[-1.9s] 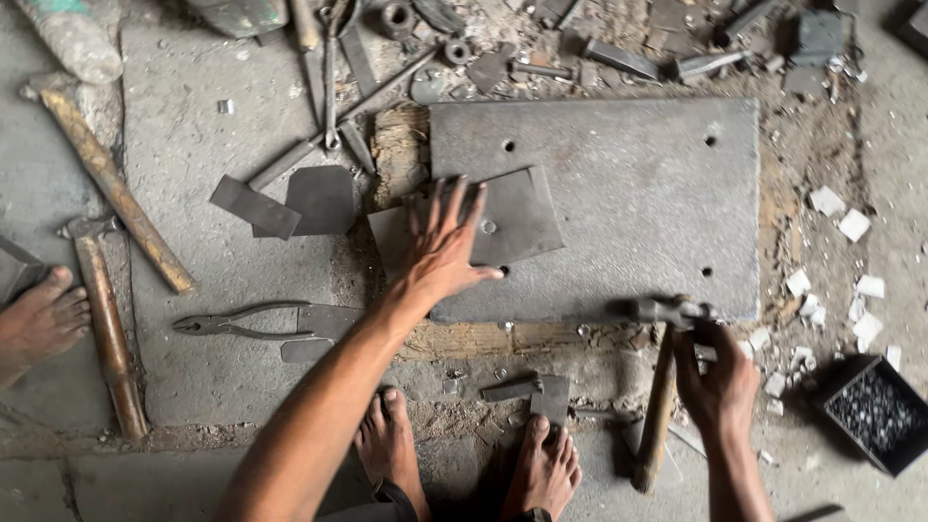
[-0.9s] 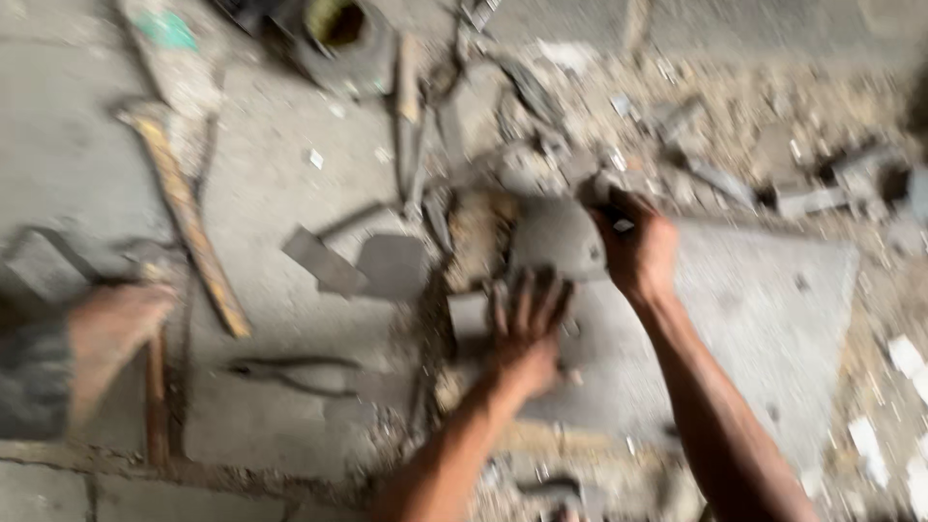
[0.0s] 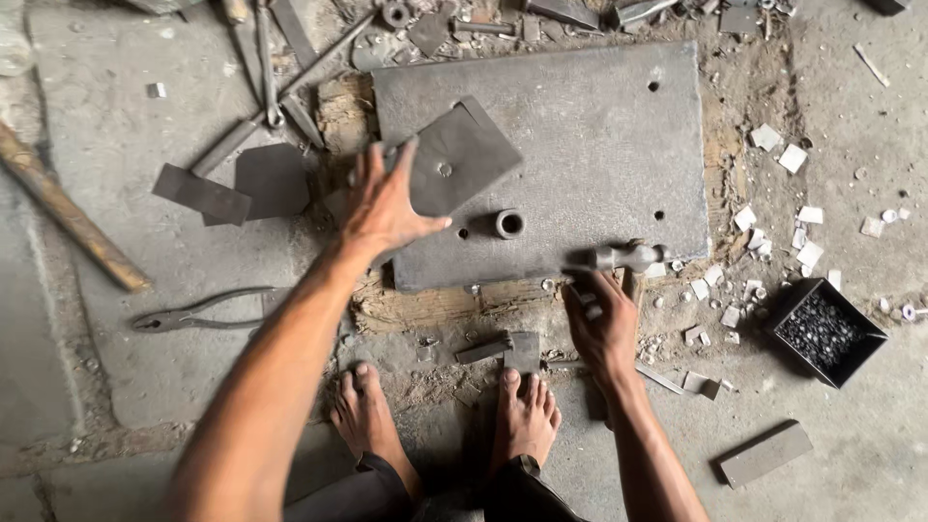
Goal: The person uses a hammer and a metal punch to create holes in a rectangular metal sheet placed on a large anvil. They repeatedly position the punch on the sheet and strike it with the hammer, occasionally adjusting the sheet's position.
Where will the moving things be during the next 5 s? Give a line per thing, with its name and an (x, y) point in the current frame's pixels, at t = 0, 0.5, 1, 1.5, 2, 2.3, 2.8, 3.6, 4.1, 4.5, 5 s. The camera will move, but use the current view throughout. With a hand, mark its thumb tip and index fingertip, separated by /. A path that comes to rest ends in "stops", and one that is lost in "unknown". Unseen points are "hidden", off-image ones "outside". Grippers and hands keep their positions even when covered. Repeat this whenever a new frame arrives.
rectangular metal sheet: (428, 175) (483, 223) (479, 222) (484, 226) (485, 229) (488, 233) (487, 229) (487, 224) stops
tapered steel punch: outside outside outside outside outside outside (700, 18) (418, 236) (409, 200) (487, 206) (502, 210)
left hand: (448, 231)/(407, 133) (483, 293)/(500, 227) (478, 289)/(504, 224) (493, 282)/(508, 226) (494, 273)/(514, 236) (473, 282)/(521, 253) (500, 273)/(525, 242) (410, 219)/(407, 207) (407, 194)/(408, 181) (493, 207)/(496, 197) (512, 218)/(512, 202)
right hand: (567, 288)/(567, 269) (599, 345)/(599, 327) (541, 395)/(540, 371) (559, 344)/(554, 330) (614, 129)/(613, 110) (653, 11)/outside (707, 25)/(701, 21) (575, 214)/(579, 204) (576, 225)/(567, 225) (570, 225)/(568, 226) (590, 238)/(599, 219)

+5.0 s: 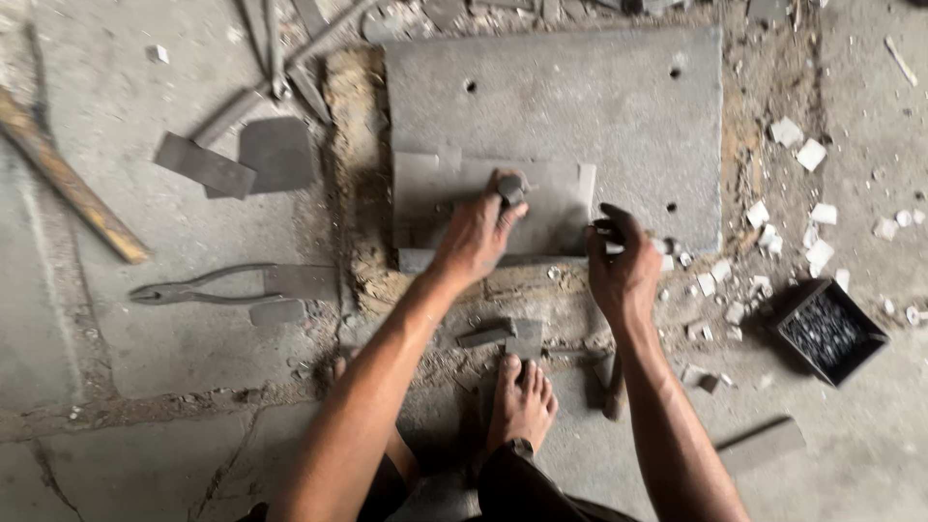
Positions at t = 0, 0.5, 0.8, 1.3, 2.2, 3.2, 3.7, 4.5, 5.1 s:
rectangular metal sheet: (493, 206) (493, 206) (493, 206) (493, 206) (493, 206) (493, 206) (508, 194) (567, 208) (568, 209)
ball-peen hammer with wooden handle: (624, 331) (634, 332) (675, 324) (837, 415) (858, 310) (662, 337) (642, 362) (642, 362) (651, 344)
tapered steel punch: (509, 194) (513, 192) (519, 184) (542, 207) (533, 202) (475, 175) (383, 204) (439, 169) (502, 188)
left hand: (518, 203)/(519, 187) (527, 203)/(520, 185) (527, 201)/(522, 174) (530, 214)/(541, 201) (524, 214)/(529, 194) (485, 191)/(489, 189) (408, 199)/(391, 221) (447, 175)/(448, 156) (512, 199)/(517, 191)
right hand: (596, 227)/(606, 208) (611, 351)/(620, 327) (653, 358)/(675, 325) (855, 406)/(818, 419) (717, 377)/(736, 336) (656, 341)/(688, 301) (609, 228)/(601, 219) (652, 239)/(648, 222) (640, 367)/(671, 347)

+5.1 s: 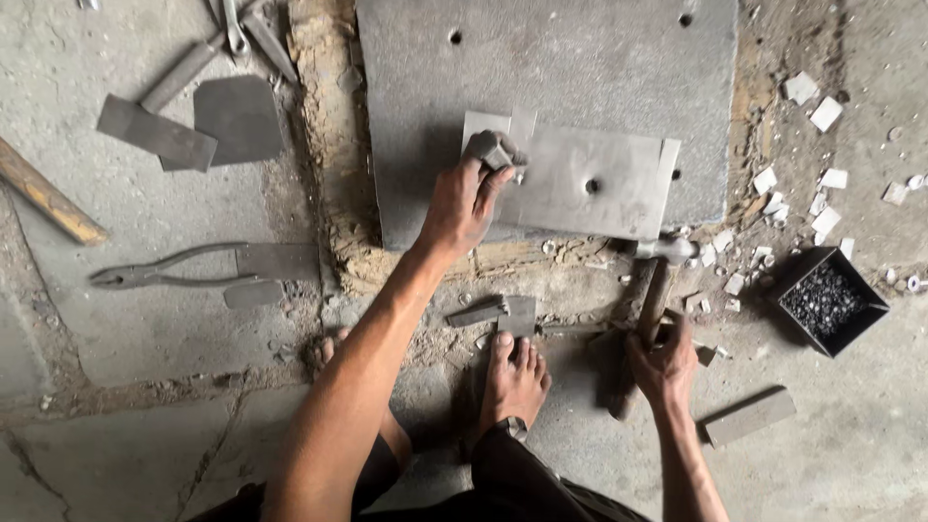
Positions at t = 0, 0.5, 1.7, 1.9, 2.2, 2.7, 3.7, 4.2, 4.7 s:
rectangular metal sheet: (568, 178) (568, 178) (568, 178) (568, 178) (568, 178) (629, 127) (552, 213) (552, 207) (352, 168)
ball-peen hammer with wooden handle: (647, 316) (774, 340) (660, 250) (616, 348) (622, 393) (628, 382) (645, 346) stops
tapered steel punch: (493, 154) (523, 171) (490, 147) (521, 186) (525, 253) (530, 334) stops
left hand: (504, 165)/(509, 157) (521, 176)/(529, 154) (503, 161)/(505, 155) (527, 197)/(540, 194) (547, 302)/(546, 287) (538, 168)/(562, 140) (509, 223)/(500, 228) (508, 228)/(501, 230) (327, 179)/(326, 171)
right hand: (634, 337)/(665, 317) (703, 381)/(735, 363) (661, 332)/(705, 272) (608, 388)/(635, 336) (611, 403)/(630, 370) (613, 273)/(628, 251) (570, 202)/(569, 196) (567, 204)/(574, 197) (534, 222)/(545, 184)

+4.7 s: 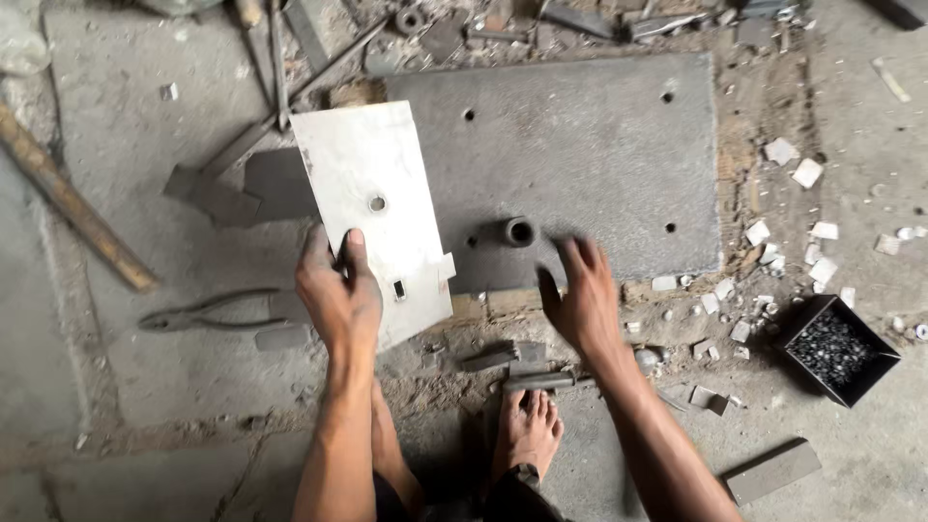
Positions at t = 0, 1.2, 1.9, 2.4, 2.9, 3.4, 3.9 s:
rectangular metal sheet: (377, 225) (451, 180) (462, 186) stops
ball-peen hammer with wooden handle: (641, 399) (678, 376) (544, 213) (517, 200) (536, 222) (539, 203) (518, 196)
left hand: (355, 235)/(354, 228) (481, 213)/(429, 138) (502, 219)/(444, 147) stops
right hand: (542, 272)/(550, 237) (656, 400)/(664, 371) (552, 243)/(571, 204) (543, 242)/(559, 211) (548, 252)/(569, 213) (554, 252)/(569, 215) (546, 246)/(556, 218)

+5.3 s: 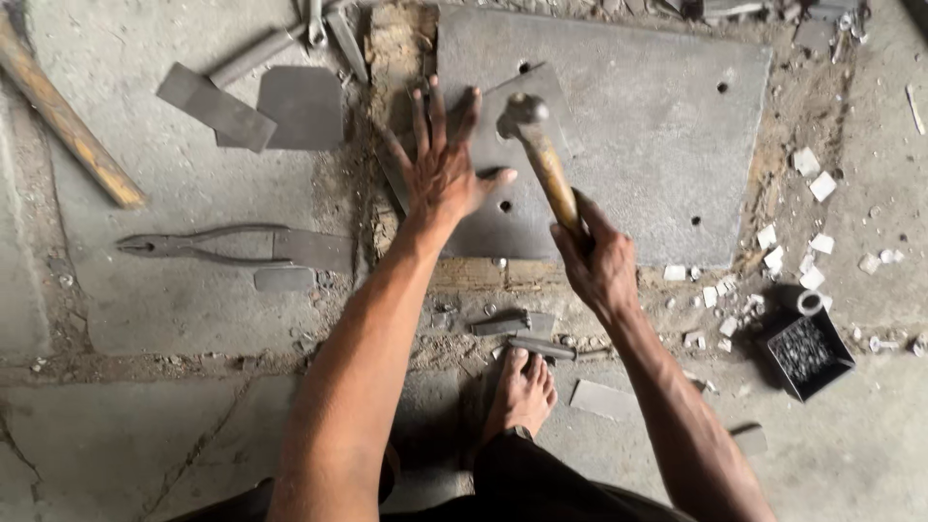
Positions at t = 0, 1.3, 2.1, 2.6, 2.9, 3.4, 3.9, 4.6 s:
rectangular metal sheet: (481, 142) (551, 118) (562, 111) stops
ball-peen hammer with wooden handle: (552, 178) (567, 174) (598, 169) (584, 174) (605, 186) (571, 179) (572, 173) (551, 181)
left hand: (520, 178)/(471, 94) (550, 178)/(476, 77) (553, 176)/(489, 80) (554, 185)/(486, 87) (552, 188)/(486, 90) (548, 182)/(485, 88) (546, 187)/(481, 90) (545, 186)/(485, 79)
right hand: (559, 228)/(578, 194) (576, 231)/(593, 199) (592, 216)/(614, 186) (583, 217)/(599, 190) (591, 212)/(613, 178) (576, 226)/(596, 195) (573, 214)/(589, 184) (554, 219)/(571, 186)

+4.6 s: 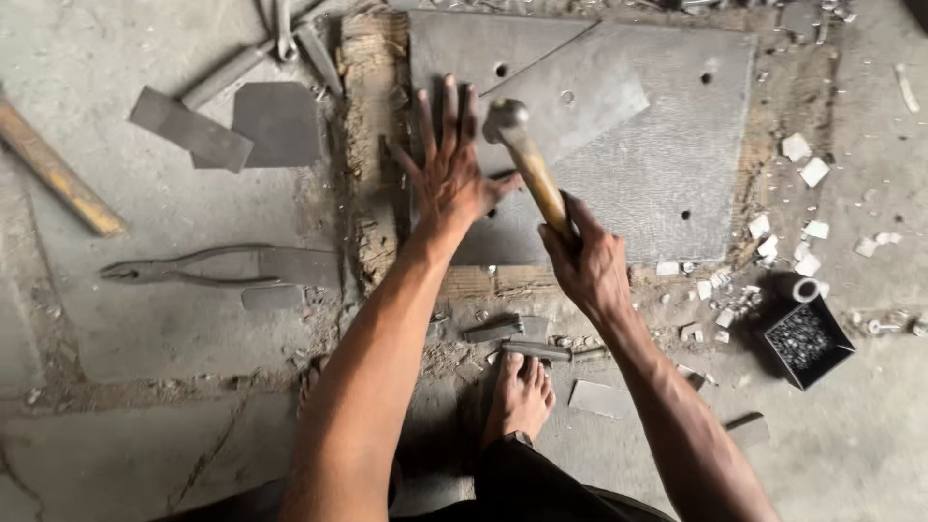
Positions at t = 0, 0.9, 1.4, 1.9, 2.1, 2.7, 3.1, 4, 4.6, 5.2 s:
rectangular metal sheet: (548, 106) (561, 106) (521, 122) (522, 123) (504, 128) (467, 134) (469, 132) (495, 153) (498, 156) (504, 167)
ball-peen hammer with wooden handle: (538, 181) (660, 221) (537, 178) (514, 177) (524, 184) (541, 169) (530, 191) (611, 345) (638, 326) hidden
left hand: (533, 185)/(465, 81) (497, 141)/(513, 97) (497, 181)/(444, 66) (495, 191)/(451, 76) (476, 191)/(426, 75) (483, 195)/(455, 86) (484, 189)/(456, 84) (473, 221)/(484, 166) (545, 242)/(540, 193) (507, 45)/outside
right hand: (543, 220)/(559, 185) (640, 268)/(662, 237) (551, 227)/(566, 195) (531, 214)/(543, 183) (535, 231)/(553, 194) (554, 215)/(571, 185) (540, 230)/(559, 200) (607, 357)/(601, 358) (517, 319)/(542, 318) (596, 173)/(611, 143)

